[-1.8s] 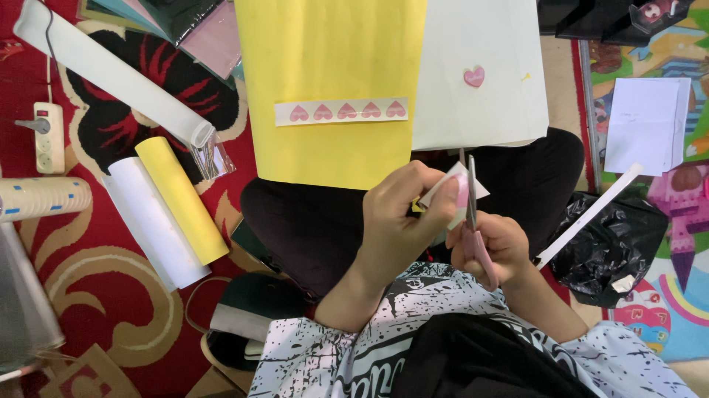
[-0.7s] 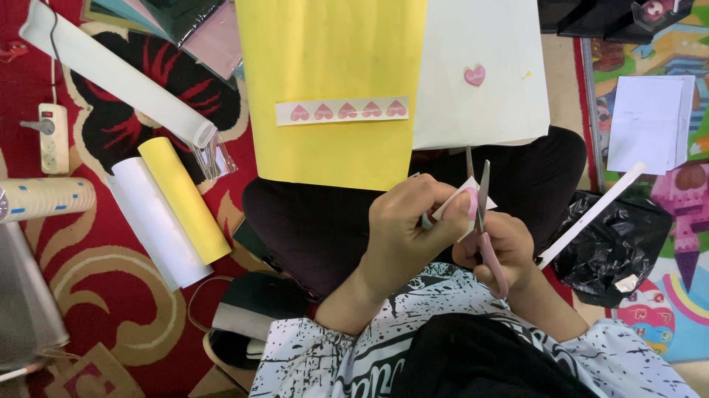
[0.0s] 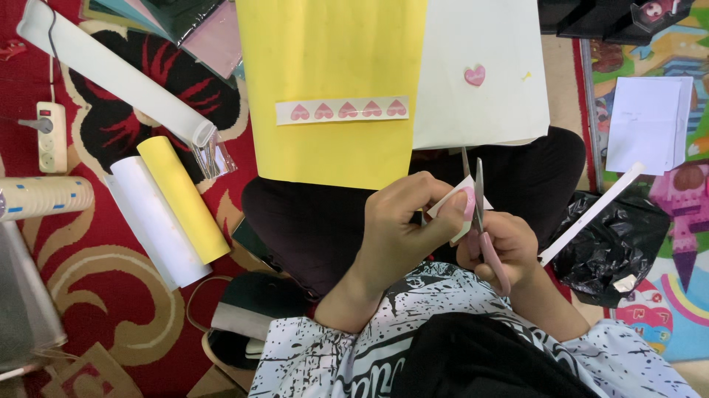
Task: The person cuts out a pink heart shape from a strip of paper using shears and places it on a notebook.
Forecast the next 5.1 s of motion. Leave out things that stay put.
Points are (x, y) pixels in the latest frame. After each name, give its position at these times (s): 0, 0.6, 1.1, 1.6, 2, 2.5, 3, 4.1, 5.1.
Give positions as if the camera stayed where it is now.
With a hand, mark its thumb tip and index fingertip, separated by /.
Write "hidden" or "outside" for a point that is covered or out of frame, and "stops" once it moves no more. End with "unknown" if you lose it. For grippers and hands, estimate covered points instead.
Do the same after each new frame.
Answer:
pink-handled scissors: (480, 224) (478, 222) (474, 220) (474, 215) (483, 218) (482, 220) (480, 218) (480, 222) (486, 207)
paper piece with one pink heart: (463, 200) (457, 203) (446, 198) (455, 186) (463, 192) (464, 194) (460, 195) (456, 198) (457, 175)
left hand: (469, 199)/(461, 210) (463, 198)/(458, 215) (453, 193)/(446, 205) (447, 178)/(454, 184) (465, 190)/(463, 199) (463, 194)/(459, 204) (459, 197)/(457, 204) (459, 198)/(455, 208) (448, 204)/(456, 193)
right hand: (473, 276)/(471, 257) (473, 270)/(466, 249) (471, 265)/(458, 239) (461, 264)/(451, 236) (487, 268)/(464, 246) (484, 272)/(464, 249) (478, 268)/(468, 248) (483, 268)/(471, 248) (465, 249)/(460, 220)

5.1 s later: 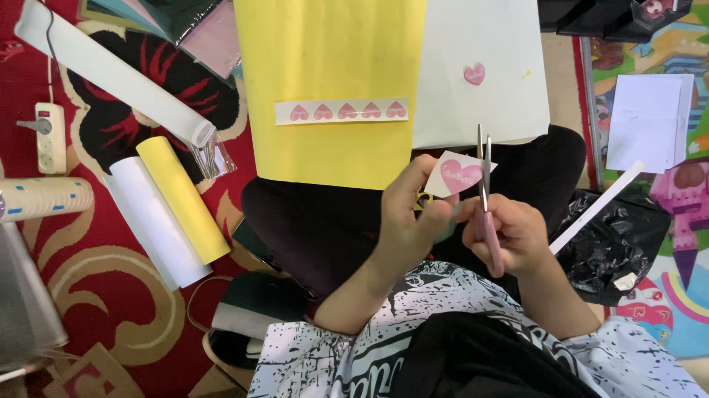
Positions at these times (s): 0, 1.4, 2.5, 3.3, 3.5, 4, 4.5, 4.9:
pink-handled scissors: (486, 206) (488, 226) (491, 228) (482, 227) (480, 226) (477, 217) (485, 225) (486, 225)
paper piece with one pink heart: (458, 175) (456, 200) (454, 197) (445, 194) (443, 192) (450, 179) (457, 189) (459, 190)
left hand: (449, 203)/(456, 192) (472, 196)/(456, 210) (466, 194)/(454, 211) (458, 196)/(434, 216) (458, 198)/(436, 212) (462, 186)/(451, 202) (468, 194)/(448, 214) (466, 198)/(442, 216)
right hand: (466, 248)/(461, 220) (493, 281)/(473, 253) (504, 279)/(488, 257) (495, 275)/(467, 249) (490, 275)/(470, 253) (476, 265)/(470, 246) (488, 279)/(477, 250) (496, 275)/(486, 255)

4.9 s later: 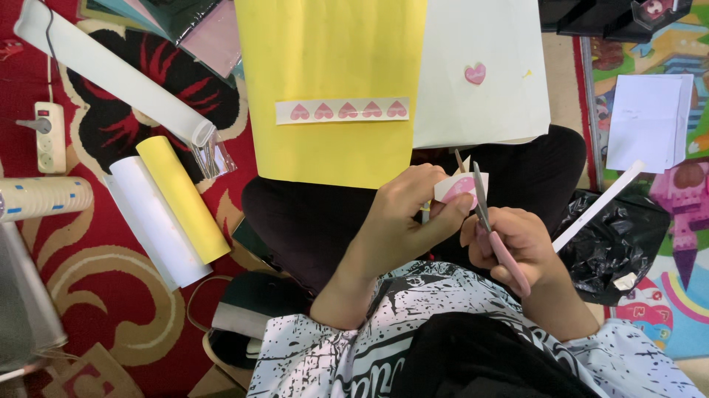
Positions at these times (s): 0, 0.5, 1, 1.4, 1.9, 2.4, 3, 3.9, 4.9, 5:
pink-handled scissors: (486, 224) (484, 224) (482, 224) (484, 224) (486, 225) (491, 222) (490, 223) (486, 224) (483, 219) (488, 209)
paper piece with one pink heart: (460, 189) (459, 188) (464, 188) (467, 191) (471, 190) (478, 186) (478, 184) (477, 185) (473, 187) (481, 177)
left hand: (467, 197)/(442, 215) (462, 199)/(441, 209) (462, 191)/(448, 204) (462, 192)/(443, 207) (466, 190)/(442, 206) (471, 190)/(451, 204) (470, 191)/(454, 201) (468, 186)/(455, 201) (465, 187)/(439, 206) (453, 181)/(460, 179)
right hand: (497, 274)/(486, 254) (492, 272)/(468, 245) (490, 272)/(478, 248) (498, 277)/(484, 251) (499, 271)/(481, 249) (504, 270)/(484, 250) (497, 269)/(480, 248) (493, 270)/(471, 249) (502, 271)/(481, 248) (504, 261)/(481, 241)

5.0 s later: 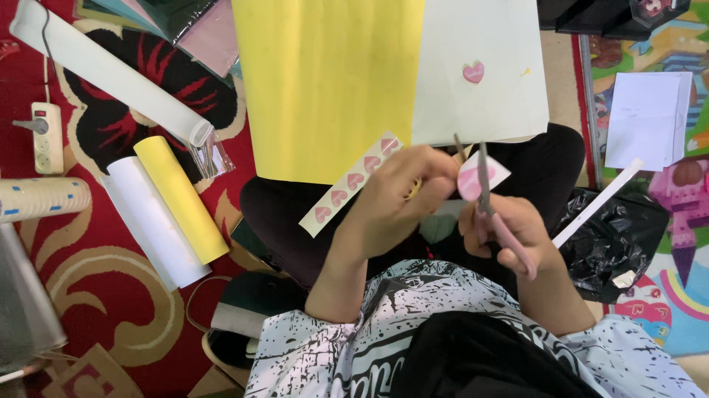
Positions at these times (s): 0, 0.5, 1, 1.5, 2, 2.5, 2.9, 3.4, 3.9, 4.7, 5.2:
pink-handled scissors: (487, 208) (487, 182) (457, 147) (459, 143) (477, 193) (489, 220) (489, 219) (489, 217) (490, 215) (489, 216) (498, 209)
paper piece with one pink heart: (480, 176) (479, 150) (449, 118) (451, 113) (471, 161) (485, 185) (485, 184) (487, 182) (486, 181) (487, 182) (480, 177)
paper strip with five pink hearts: (350, 185) (352, 182) (360, 144) (366, 110) (374, 112) stops
left hand: (452, 180)/(458, 178) (385, 146)/(377, 136) (400, 91)/(387, 91) (393, 49)/(390, 40) (464, 164)/(451, 180) (477, 189)/(463, 207) (477, 188)/(466, 206) (477, 185)/(466, 203) (474, 185)/(465, 203) (479, 186)/(463, 204) (490, 198)/(449, 213)
right hand: (503, 260)/(480, 240) (500, 227)/(466, 207) (469, 180)/(447, 174) (469, 173)/(446, 173) (495, 246)/(464, 223) (509, 270)/(487, 244) (496, 274)/(483, 244) (497, 273)/(485, 243) (503, 265)/(490, 243) (500, 273)/(479, 243) (510, 258)/(493, 239)

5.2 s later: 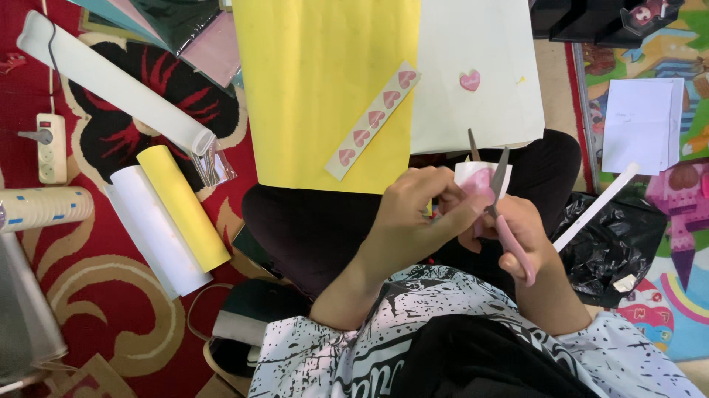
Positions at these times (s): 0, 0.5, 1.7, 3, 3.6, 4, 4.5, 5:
pink-handled scissors: (494, 211) (494, 189) (493, 194) (492, 224) (491, 218) stops
paper piece with one pink heart: (475, 180) (482, 160) (482, 170) (486, 199) (485, 191) (481, 184) stops
left hand: (485, 200)/(446, 216) (388, 134)/(377, 110) (485, 176)/(470, 148) (486, 198)/(466, 178) (486, 193)/(472, 173) (484, 187)/(471, 161) (480, 191)/(466, 162) (475, 188)/(466, 166)
right hand: (507, 259)/(490, 241) (496, 241)/(460, 208) (508, 244)/(463, 211) (491, 276)/(477, 253) (489, 267)/(481, 246) stops

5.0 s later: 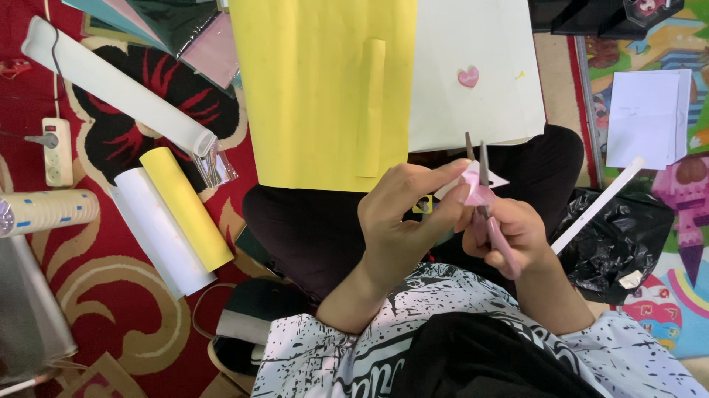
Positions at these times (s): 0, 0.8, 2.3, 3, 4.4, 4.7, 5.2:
pink-handled scissors: (485, 211) (490, 214) (491, 219) (486, 219) (488, 224) stops
paper piece with one pink heart: (473, 185) (481, 198) (472, 200) (463, 199) (461, 193) stops
left hand: (469, 186)/(459, 164) (474, 195)/(470, 175) (462, 192)/(463, 175) (473, 218)/(454, 184) (465, 201)/(460, 196) (467, 199)/(462, 197) (462, 195)/(459, 195)

